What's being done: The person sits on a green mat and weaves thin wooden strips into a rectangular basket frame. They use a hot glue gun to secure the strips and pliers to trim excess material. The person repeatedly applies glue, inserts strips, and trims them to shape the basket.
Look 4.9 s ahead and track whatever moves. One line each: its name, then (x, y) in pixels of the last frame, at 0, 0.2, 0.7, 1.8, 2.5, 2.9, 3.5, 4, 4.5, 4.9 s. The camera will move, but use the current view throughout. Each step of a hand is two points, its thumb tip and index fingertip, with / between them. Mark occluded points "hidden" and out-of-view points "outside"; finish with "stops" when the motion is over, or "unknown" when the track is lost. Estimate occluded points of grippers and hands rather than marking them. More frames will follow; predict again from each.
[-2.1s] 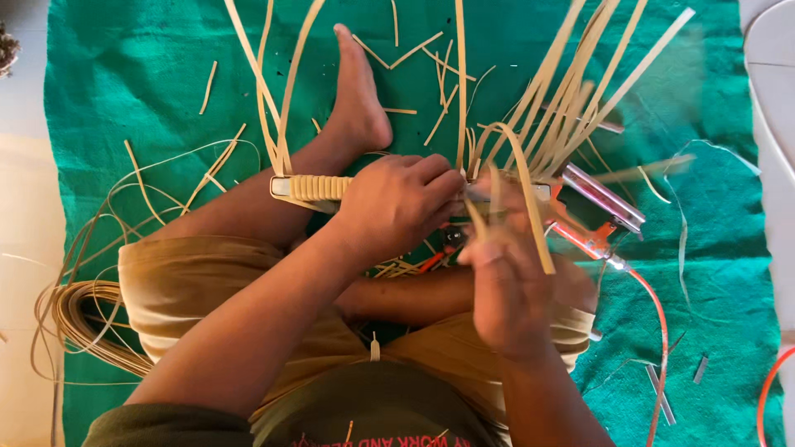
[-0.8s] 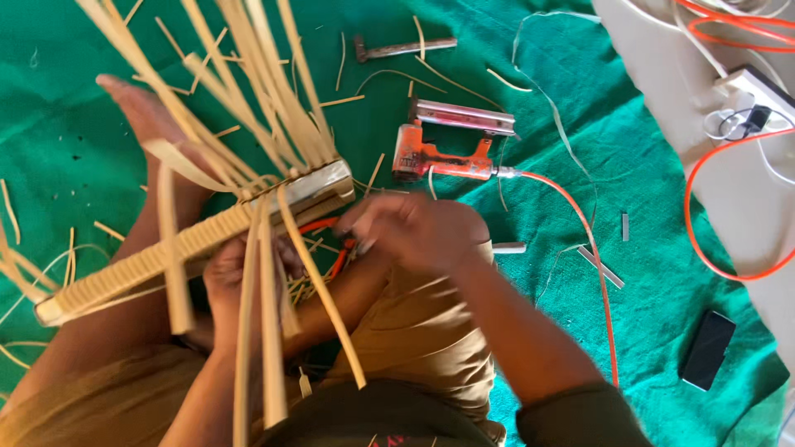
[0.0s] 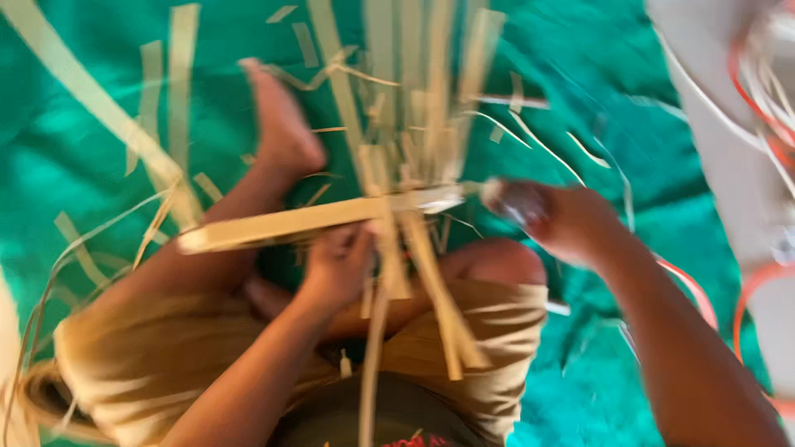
woven rectangular basket frame: (325, 221) (327, 223) (336, 225) (326, 221) (320, 254) (315, 226) (317, 214) (314, 200) (306, 191) (310, 199)
orange pneumatic staple gun: (528, 205) (512, 268) (446, 197) (410, 192) (508, 209) (530, 194) (517, 217) stops
orange-handled cutting pliers: (396, 252) (396, 252) (396, 252) (396, 252) (396, 252) (396, 252) (386, 251) (393, 226) (414, 205) (464, 266)
left hand: (371, 231)/(383, 240) (379, 228)/(379, 255) (384, 236)/(403, 239) (378, 229)/(366, 261) (355, 248)/(350, 221) (354, 235)/(338, 208) (353, 216)/(334, 196) (350, 190)/(319, 178) (344, 172)/(312, 159) (347, 177)/(327, 158)
right hand: (519, 214)/(513, 200) (516, 289)/(486, 232) (459, 242)/(473, 215) (440, 235)/(450, 198) (519, 240)/(542, 222) (513, 214)/(509, 188) (388, 271)/(399, 265) (386, 257)/(401, 247) (419, 216)/(419, 219) (485, 281)/(476, 248)

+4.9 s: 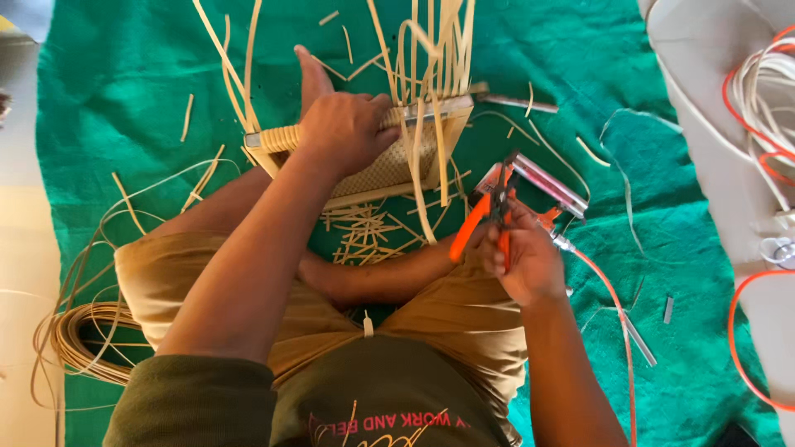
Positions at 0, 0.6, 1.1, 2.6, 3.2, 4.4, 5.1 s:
woven rectangular basket frame: (363, 149) (369, 154) (372, 144) (376, 166) (378, 169) (368, 137) (372, 138)
orange-handled cutting pliers: (493, 214) (466, 237) (422, 184) (401, 185) stops
left hand: (397, 132)/(381, 115) (408, 161)/(392, 121) (408, 106)/(384, 130) (419, 174)/(394, 175) (398, 173)/(394, 173) (405, 124)/(403, 118) (407, 128)/(398, 124)
right hand: (511, 231)/(503, 202) (487, 230)/(448, 203) (432, 175)/(396, 182) (441, 100)/(405, 119) (410, 115)/(396, 159) (417, 164)/(413, 188) (397, 179)/(411, 164)

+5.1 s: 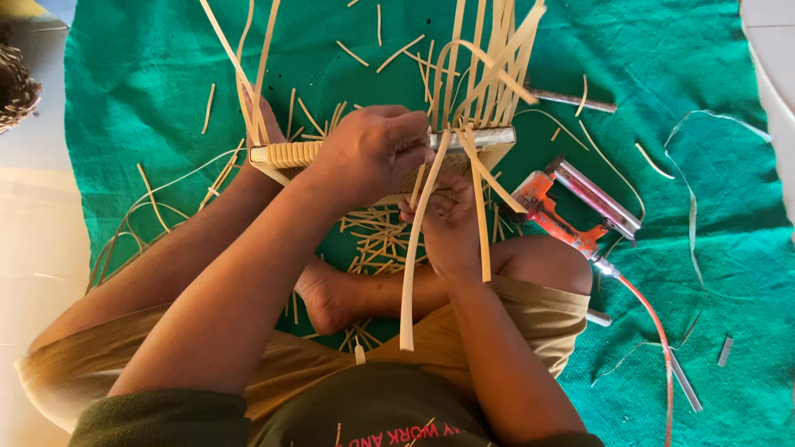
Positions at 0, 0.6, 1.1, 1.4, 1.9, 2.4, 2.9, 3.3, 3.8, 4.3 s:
left hand: (426, 151)/(415, 147) (426, 153)/(421, 145) (423, 158)/(422, 136) (424, 156)/(423, 134) (424, 157)/(428, 136) (421, 162)/(426, 144) (422, 158)/(429, 141) (426, 144)/(431, 137) (422, 148)/(425, 117) (420, 166)/(415, 130)
right hand: (416, 196)/(433, 179) (431, 177)/(419, 177) (421, 187)/(410, 193) (430, 172)/(415, 179) (428, 164)/(427, 190) (432, 147)/(423, 174) (418, 202)/(423, 208) (432, 179)/(431, 200) (446, 160)/(450, 204) (439, 176)/(423, 206)

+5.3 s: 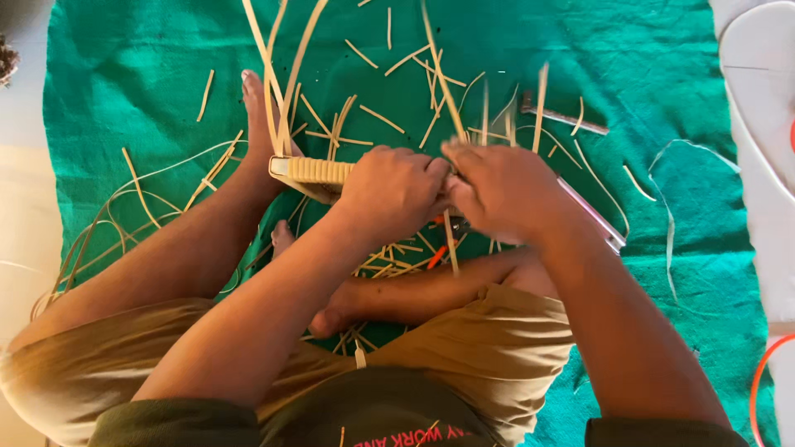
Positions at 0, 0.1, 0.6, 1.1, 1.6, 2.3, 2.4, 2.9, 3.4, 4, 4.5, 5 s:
woven rectangular basket frame: (404, 181) (402, 182) (398, 178) (400, 169) (397, 174) (395, 189) (394, 188) (398, 179) (398, 177) (398, 177) (400, 159) (398, 122)
orange pneumatic staple gun: (594, 221) (594, 221) (594, 221) (556, 213) (669, 188) (546, 179) (546, 178) (539, 162) (632, 189) (544, 202) stops
left hand: (443, 202)/(430, 178) (448, 202)/(431, 176) (458, 192)/(425, 173) (460, 179)/(429, 155) (453, 186)/(425, 168) (460, 203)/(424, 187) (462, 204)/(425, 188) (458, 193)/(429, 174) (455, 185)/(423, 167) (453, 187)/(423, 163) (415, 161)/(417, 135) (413, 103)/(420, 87)
right hand: (453, 181)/(447, 154) (459, 172)/(453, 180) (636, 115)/(597, 104) (519, 241)/(549, 212) (650, 226)/(641, 177) (557, 221)/(559, 192) (555, 219)/(556, 189) (553, 204)/(547, 169) (627, 227)/(654, 209) (503, 219)/(515, 205) (428, 234)/(441, 236) (453, 207)/(491, 191)

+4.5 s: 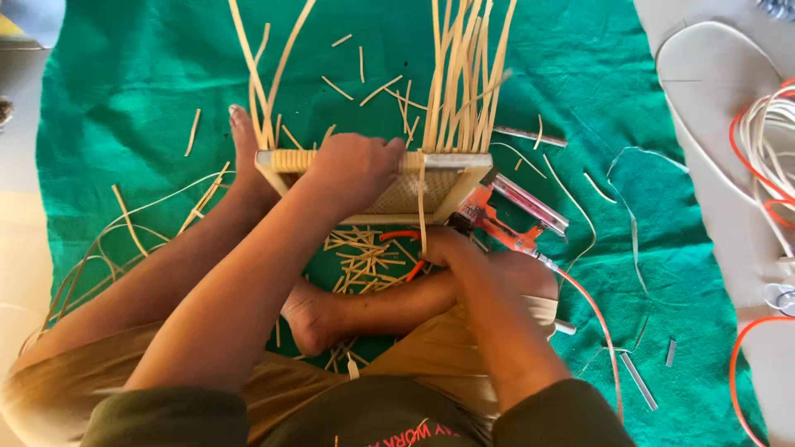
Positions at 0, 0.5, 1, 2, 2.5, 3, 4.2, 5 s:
woven rectangular basket frame: (375, 181) (372, 150) (369, 165) (351, 203) (347, 187) (352, 184) (356, 212) (352, 199)
orange-handled cutting pliers: (416, 243) (434, 235) (469, 266) (433, 273) (395, 231) (426, 234) hidden hidden
left hand: (389, 182)/(389, 159) (384, 132)/(390, 119) (394, 158)/(390, 133) (400, 219)/(385, 165) (391, 149)/(378, 157) (385, 114)/(368, 156) (384, 191)/(394, 199) (398, 152)/(386, 148)
right hand: (410, 253)/(423, 255) (432, 226)/(466, 209) (480, 246)/(476, 253) (450, 263)/(422, 253) (413, 222)/(378, 228) (445, 223)/(411, 221) (435, 191)/(443, 192) (441, 183)/(441, 181)

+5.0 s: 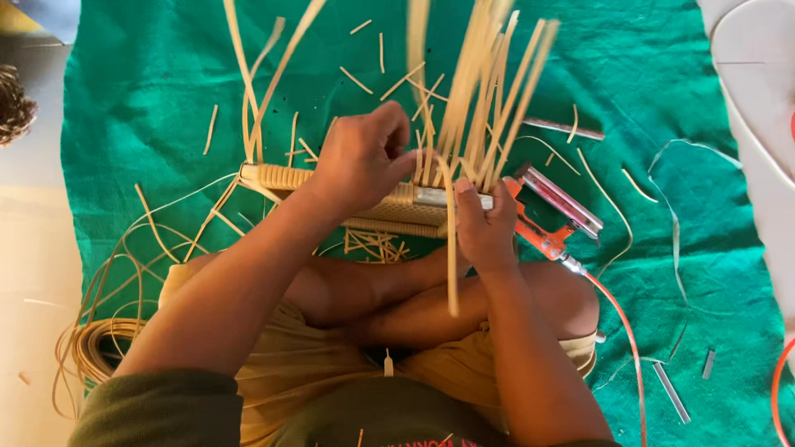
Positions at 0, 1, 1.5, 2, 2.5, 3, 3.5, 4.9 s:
woven rectangular basket frame: (370, 201) (369, 204) (363, 197) (356, 211) (362, 219) (358, 221) (353, 218) (362, 206)
left hand: (421, 154)/(407, 150) (418, 179)/(416, 138) (423, 203)/(419, 208) (412, 207)/(402, 185) (416, 217)/(394, 198) (426, 227)/(402, 226) (404, 213)/(401, 217) (410, 202)/(403, 185)
right hand: (466, 185)/(466, 181) (459, 184)/(456, 183) (461, 155)/(457, 177) (474, 210)/(488, 221) (416, 255)/(403, 264) (444, 170)/(404, 164) (392, 173)/(373, 211) (414, 222)/(400, 215)

